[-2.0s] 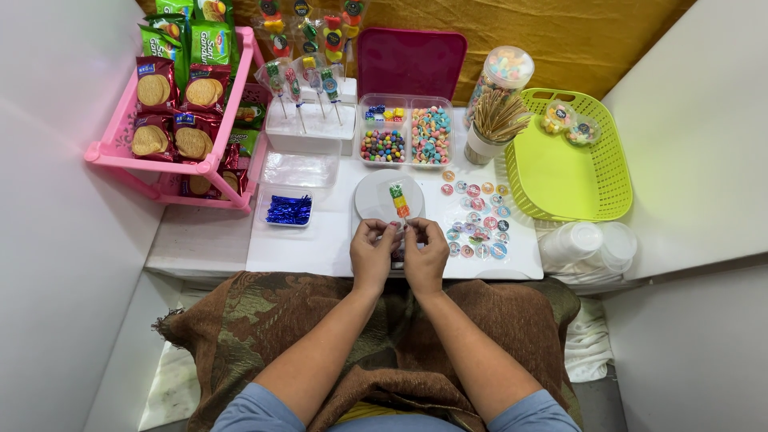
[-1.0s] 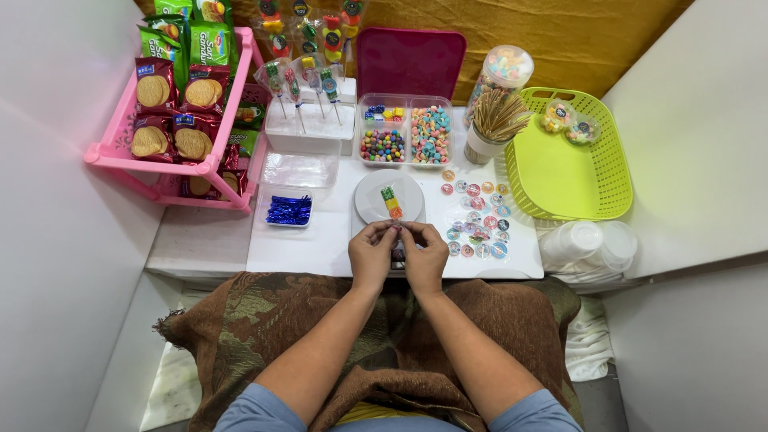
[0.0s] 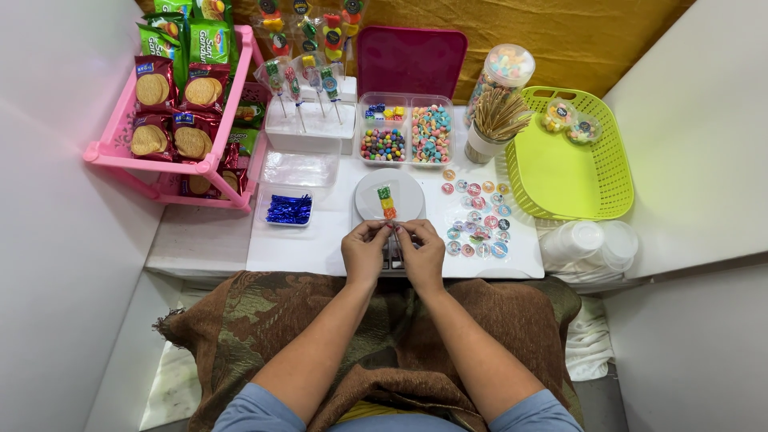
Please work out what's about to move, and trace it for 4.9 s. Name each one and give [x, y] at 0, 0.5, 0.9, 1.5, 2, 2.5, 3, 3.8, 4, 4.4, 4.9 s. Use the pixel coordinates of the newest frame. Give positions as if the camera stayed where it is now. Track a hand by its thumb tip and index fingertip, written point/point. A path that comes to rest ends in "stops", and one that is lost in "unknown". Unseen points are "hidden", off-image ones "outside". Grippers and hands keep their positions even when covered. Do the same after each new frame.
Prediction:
candy skewer in clear wrapper: [388, 206] [397, 210] [401, 208] [400, 211] [400, 211] [396, 213] [395, 213] [361, 211] [371, 215] [394, 224] [385, 217]
left hand: [390, 227]/[388, 225] [393, 231]/[392, 224] [393, 230]/[395, 224] [391, 233]/[394, 225] [390, 232]/[394, 225] [390, 233]/[392, 226] [390, 232]/[391, 227] [354, 230]/[344, 214] [364, 234]/[359, 212] [382, 243]/[383, 234] [372, 236]/[372, 232]
right hand: [397, 230]/[396, 225] [398, 234]/[401, 227] [399, 232]/[401, 228] [399, 233]/[400, 228] [398, 231]/[398, 228] [398, 232]/[396, 230] [394, 234]/[396, 229] [384, 248]/[385, 253] [394, 240]/[391, 240] [390, 240]/[391, 239] [388, 242]/[388, 238]

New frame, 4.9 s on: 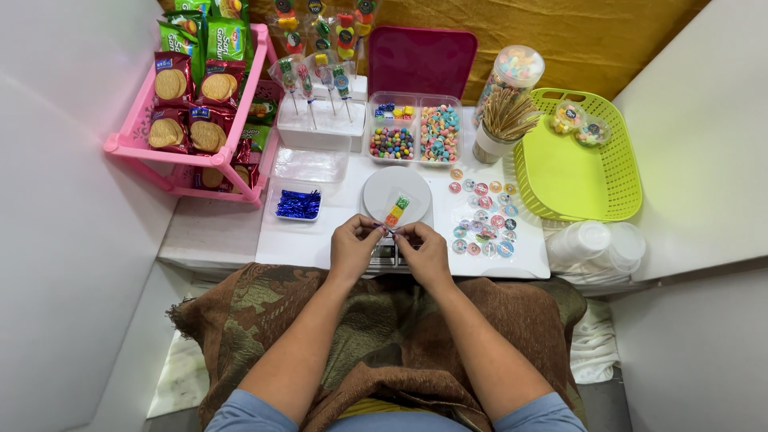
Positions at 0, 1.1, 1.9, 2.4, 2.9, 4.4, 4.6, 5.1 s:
candy skewer in clear wrapper: [395, 215] [400, 214] [418, 227] [406, 219] [418, 255] [404, 220] stops
blue metallic twist tie: [389, 229] [395, 231] [401, 230] [393, 231] [406, 256] [394, 232] stops
left hand: [381, 233]/[381, 229] [390, 231]/[387, 226] [405, 242]/[402, 241] [392, 235]/[388, 231] [408, 261]/[402, 256] [388, 233]/[389, 230] stops
right hand: [396, 239]/[397, 236] [396, 235]/[399, 226] [402, 230]/[403, 231] [405, 236]/[404, 224] [404, 253]/[399, 244] [401, 233]/[401, 233] stops

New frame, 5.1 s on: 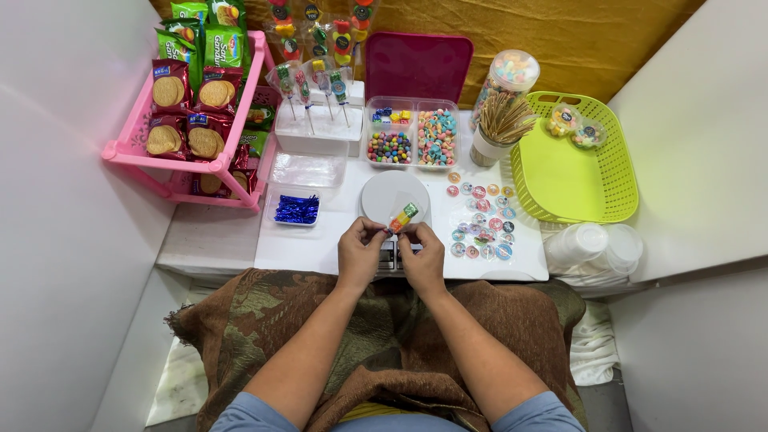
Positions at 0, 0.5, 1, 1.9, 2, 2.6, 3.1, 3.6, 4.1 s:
candy skewer in clear wrapper: [401, 220] [405, 217] [403, 214] [390, 214] [393, 218] [380, 214] [391, 219] [391, 219] [399, 224]

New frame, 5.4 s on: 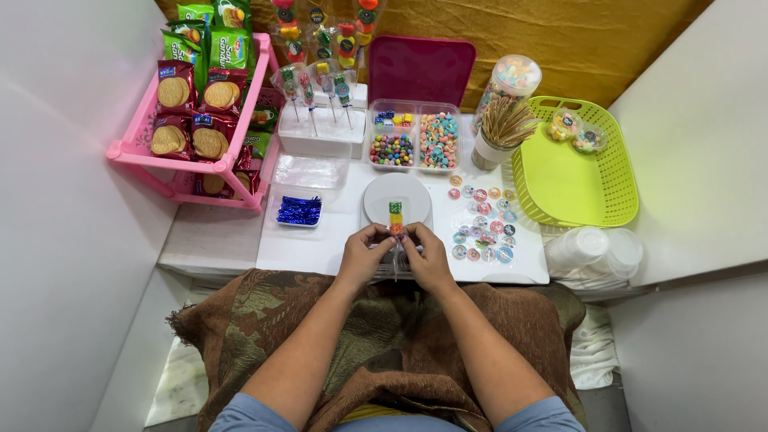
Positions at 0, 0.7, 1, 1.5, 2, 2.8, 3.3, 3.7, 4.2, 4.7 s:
candy skewer in clear wrapper: [396, 222] [367, 212] [375, 221] [377, 220] [379, 222] [382, 222] [378, 222] [382, 214] [392, 201] [394, 202]
blue metallic twist tie: [397, 238] [377, 216] [384, 221] [385, 220] [388, 221] [391, 220] [388, 221] [391, 214] [397, 208] [398, 209]
left hand: [395, 241]/[393, 236] [362, 214]/[358, 204] [352, 211]/[357, 206] [354, 211]/[358, 207] [367, 221]/[360, 204] [362, 216]/[362, 207] [343, 204]/[358, 207] [348, 206]/[349, 201] [381, 230]/[376, 205] [392, 237]/[387, 210]
right hand: [402, 237]/[400, 240] [407, 240]/[402, 231] [416, 234]/[415, 224] [422, 227]/[418, 226] [427, 222]/[422, 223] [428, 226]/[424, 222] [425, 228]/[420, 225] [429, 228]/[423, 223] [420, 241]/[419, 233] [450, 224]/[444, 220]

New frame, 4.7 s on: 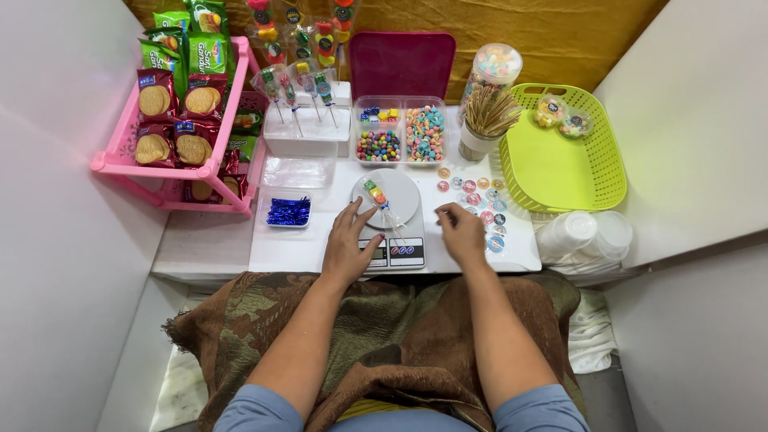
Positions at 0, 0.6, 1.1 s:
left hand: [383, 234]/[377, 208] [430, 272]/[436, 245] [435, 282]/[442, 251]
right hand: [442, 218]/[435, 214] [467, 234]/[461, 227] [459, 234]/[455, 226]

